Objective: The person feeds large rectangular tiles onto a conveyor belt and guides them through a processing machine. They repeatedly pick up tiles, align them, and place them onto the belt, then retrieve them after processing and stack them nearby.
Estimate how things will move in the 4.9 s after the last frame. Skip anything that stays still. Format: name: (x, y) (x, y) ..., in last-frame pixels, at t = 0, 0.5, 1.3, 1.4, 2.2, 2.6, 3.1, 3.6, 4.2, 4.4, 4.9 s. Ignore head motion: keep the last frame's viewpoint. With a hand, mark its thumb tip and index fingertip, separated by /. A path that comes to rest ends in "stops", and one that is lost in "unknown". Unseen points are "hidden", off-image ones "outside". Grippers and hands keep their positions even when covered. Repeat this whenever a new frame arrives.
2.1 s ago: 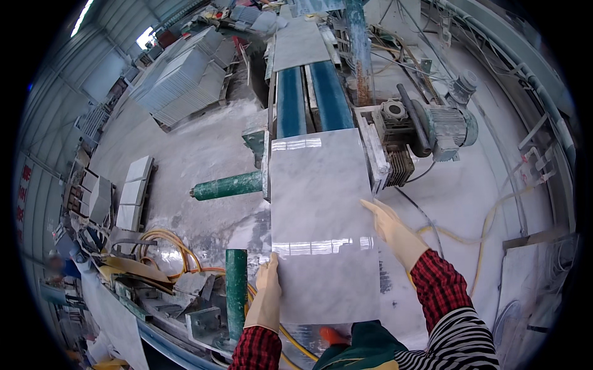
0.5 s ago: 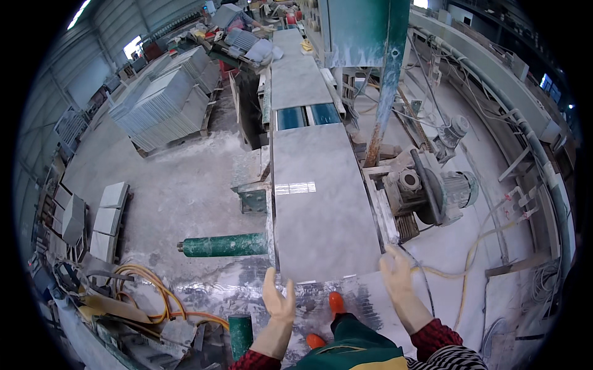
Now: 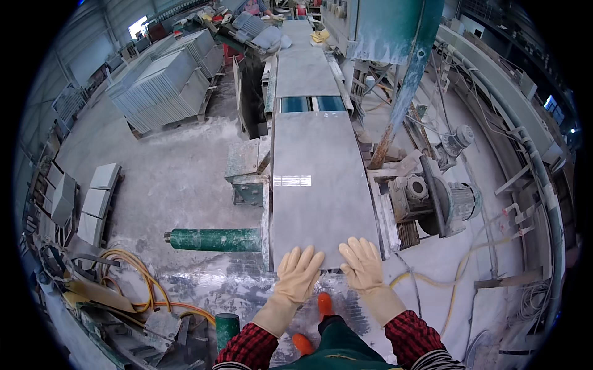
polished grey-white marble tile: (320, 183) (312, 150) (307, 171) stops
left hand: (318, 272)/(321, 255) (317, 231)/(318, 211) (245, 285)/(242, 270) (189, 350)/(182, 340) outside outside outside outside outside outside outside
right hand: (342, 265)/(343, 246) (341, 224)/(337, 207) (368, 244)/(365, 229) (380, 292)/(381, 280) (300, 353)/(293, 342) (397, 359)/(399, 358) (363, 349)/(361, 343) outside outside outside outside

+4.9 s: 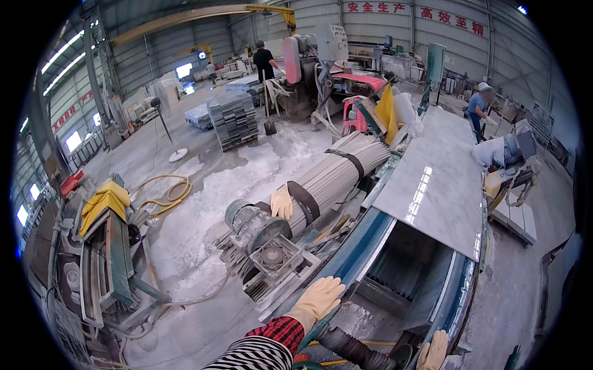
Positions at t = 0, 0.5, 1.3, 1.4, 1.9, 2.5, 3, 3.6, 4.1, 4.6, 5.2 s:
left hand: (338, 301)/(343, 287) (337, 300)/(342, 287) (336, 303)/(340, 290) (335, 303)/(340, 290) (335, 304)/(339, 291) (333, 307)/(337, 293) (325, 307)/(331, 293) (322, 308)/(328, 294) (320, 309)/(327, 295) (319, 310)/(325, 297) (317, 312)/(323, 298)
right hand: (427, 345)/(438, 332) (426, 346)/(436, 333) (427, 348)/(435, 335) (426, 349)/(435, 336) (426, 351)/(436, 338) (427, 354)/(432, 343) (425, 354)/(430, 346) (424, 355)/(429, 348) (423, 357)/(428, 349) (422, 358)/(427, 351) (418, 361)/(425, 352)

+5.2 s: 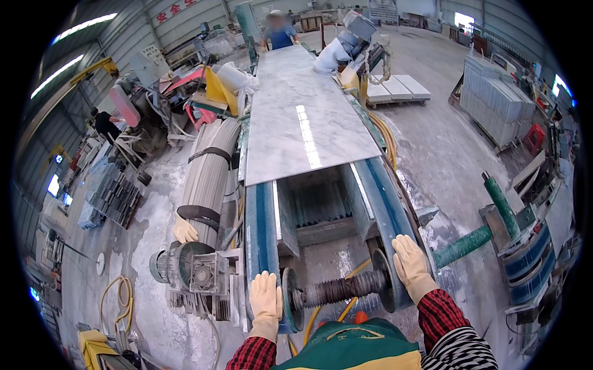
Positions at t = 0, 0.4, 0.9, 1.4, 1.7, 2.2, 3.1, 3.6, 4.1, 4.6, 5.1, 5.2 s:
polished grey-white marble tile: (311, 151) (311, 151) (311, 151) (311, 151) (311, 151) (311, 151) (311, 151) (311, 151) (311, 151) (311, 151) (309, 163) (310, 163)
left hand: (280, 289)/(272, 276) (280, 291)/(272, 277) (279, 292)/(272, 279) (279, 294)/(272, 281) (280, 296)/(273, 282) (280, 298)/(273, 284) (280, 301)/(272, 287) (276, 299)/(271, 287) (273, 278)/(268, 264) (282, 284)/(274, 270) stops
right hand: (398, 254)/(396, 243) (399, 255)/(396, 247) (400, 256)/(398, 249) (401, 257)/(399, 252) (400, 259)/(399, 254) (400, 261)/(399, 255) (400, 267)/(399, 258) (400, 269)/(399, 259) (366, 256)/(367, 242) (330, 187)/(327, 194) (329, 174)/(329, 178) (330, 177)/(330, 180)

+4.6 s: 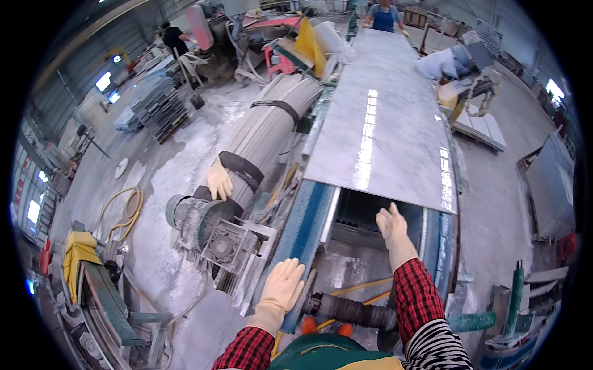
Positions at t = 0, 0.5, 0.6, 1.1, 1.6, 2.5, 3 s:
polished grey-white marble tile: (385, 166) (384, 167) (386, 168) (374, 225) (339, 293) (330, 285) (365, 313)
left hand: (302, 283)/(301, 266) (303, 285)/(304, 269) (303, 285)/(304, 269) (306, 285)/(299, 264) (318, 330)/(324, 321) (340, 332)/(353, 317) (336, 317)/(337, 300)
right hand: (392, 202)/(385, 207) (396, 187)/(394, 189) (397, 191)/(393, 192) (389, 254)/(387, 250) (395, 317)/(382, 313) (428, 312)/(422, 301) (399, 317)/(380, 318)

